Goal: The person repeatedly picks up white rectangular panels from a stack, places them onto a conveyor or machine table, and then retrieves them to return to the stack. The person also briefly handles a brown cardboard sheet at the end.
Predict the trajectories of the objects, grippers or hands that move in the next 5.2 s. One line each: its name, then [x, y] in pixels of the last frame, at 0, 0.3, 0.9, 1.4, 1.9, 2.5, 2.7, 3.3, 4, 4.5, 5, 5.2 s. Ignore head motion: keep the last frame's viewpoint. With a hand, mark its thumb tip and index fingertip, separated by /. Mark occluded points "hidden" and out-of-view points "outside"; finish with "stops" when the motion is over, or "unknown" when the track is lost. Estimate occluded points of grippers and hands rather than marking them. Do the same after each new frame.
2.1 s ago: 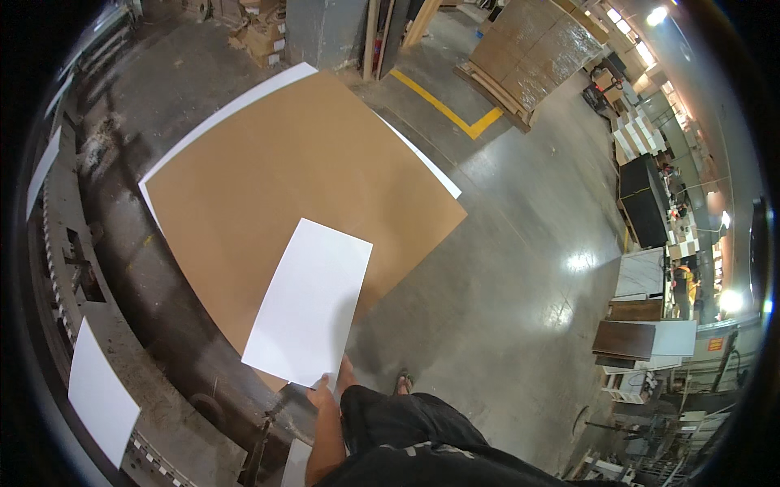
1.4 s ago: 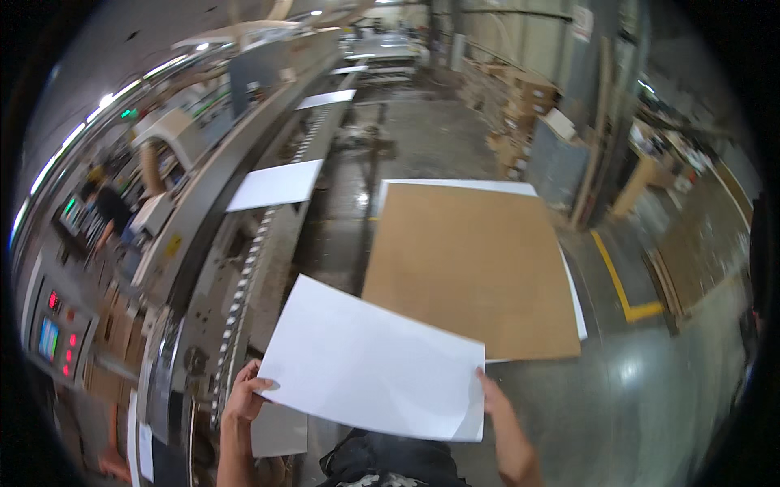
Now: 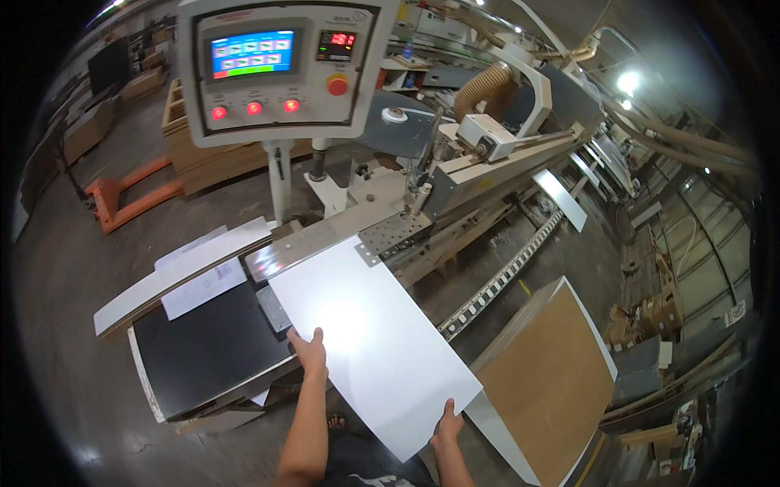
white rectangular panel: [372, 341] [404, 329] [442, 301] [498, 285] [424, 140] stops
large brown cardboard sheet: [548, 384] [548, 384] [548, 384] [548, 384] [548, 384] [547, 397] [561, 404] [603, 412] [625, 403] [653, 361] [662, 327] [657, 316]
left hand: [319, 331]/[298, 325] [344, 312]/[326, 305] [372, 259]/[363, 266] [491, 268]/[482, 256] [513, 427]/[507, 427] [503, 429]/[498, 430] [530, 432]/[529, 430] [607, 436]/[606, 434] [644, 423]/[644, 421] [697, 360]/[697, 352] [697, 313]/[696, 307] [689, 292]/[687, 289]
right hand: [450, 399]/[449, 399] [470, 382]/[465, 384] [490, 326]/[483, 342] [486, 442]/[483, 442] outside outside outside outside [647, 447]/[643, 445] [688, 393]/[685, 387] [688, 362]/[685, 356] [684, 353]/[681, 348]

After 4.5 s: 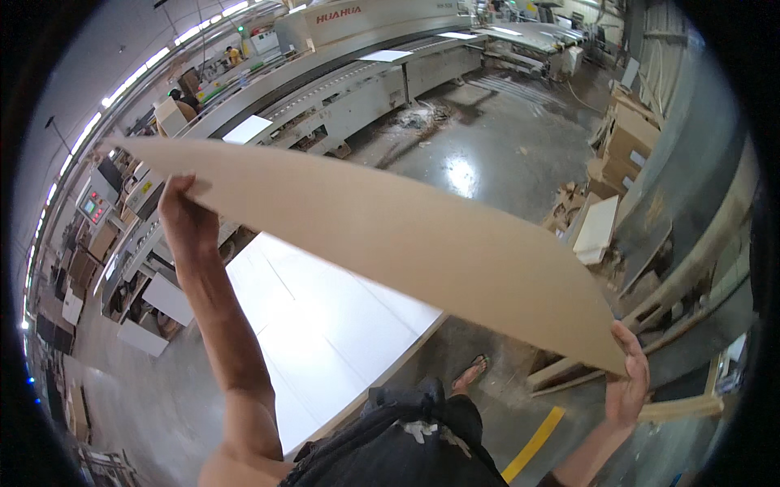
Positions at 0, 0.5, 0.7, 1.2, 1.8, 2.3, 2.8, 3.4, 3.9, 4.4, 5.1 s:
large brown cardboard sheet: [384, 237] [466, 152] [481, 142] [489, 114] [507, 80] [521, 76] [545, 75] [552, 68] [567, 63] [578, 59] [592, 47]
left hand: [189, 177]/[197, 158] [332, 49]/[333, 46] [379, 40]/[381, 39] [424, 40]/[426, 41] [447, 28]/[448, 29] [484, 34]/[483, 36] [517, 36]/[515, 36] [522, 36]/[522, 38] [548, 37]/[541, 34] [570, 40]/[569, 40] [586, 33]/[584, 31]
right hand: [637, 359]/[624, 322] [644, 215]/[629, 201] [629, 193]/[617, 186] [594, 125]/[585, 131] [583, 91]/[575, 93] [587, 77]/[582, 83] [602, 74]/[597, 79] [592, 54]/[593, 56] [593, 47]/[593, 47] [597, 45]/[597, 46] [622, 77]/[622, 78]

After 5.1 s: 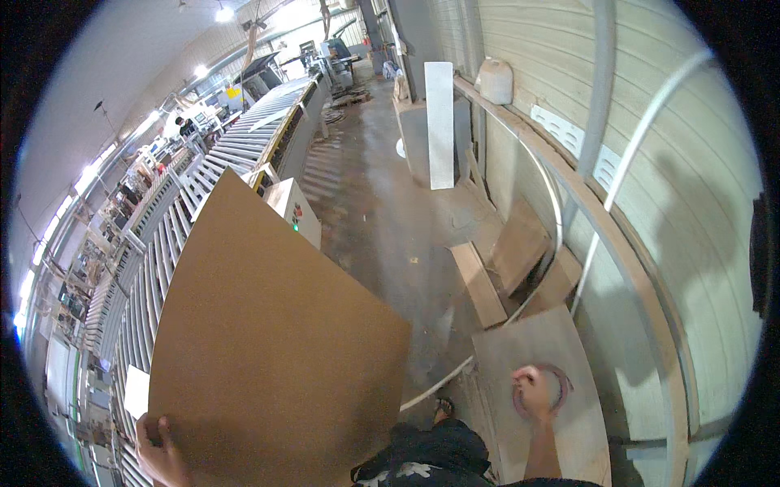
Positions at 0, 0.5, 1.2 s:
large brown cardboard sheet: [268, 353] [298, 188] [322, 116]
left hand: [157, 421]/[144, 418] [238, 192]/[226, 194] [298, 114]/[295, 112]
right hand: [513, 376]/[511, 371] [444, 233]/[447, 233] [431, 179]/[431, 183]

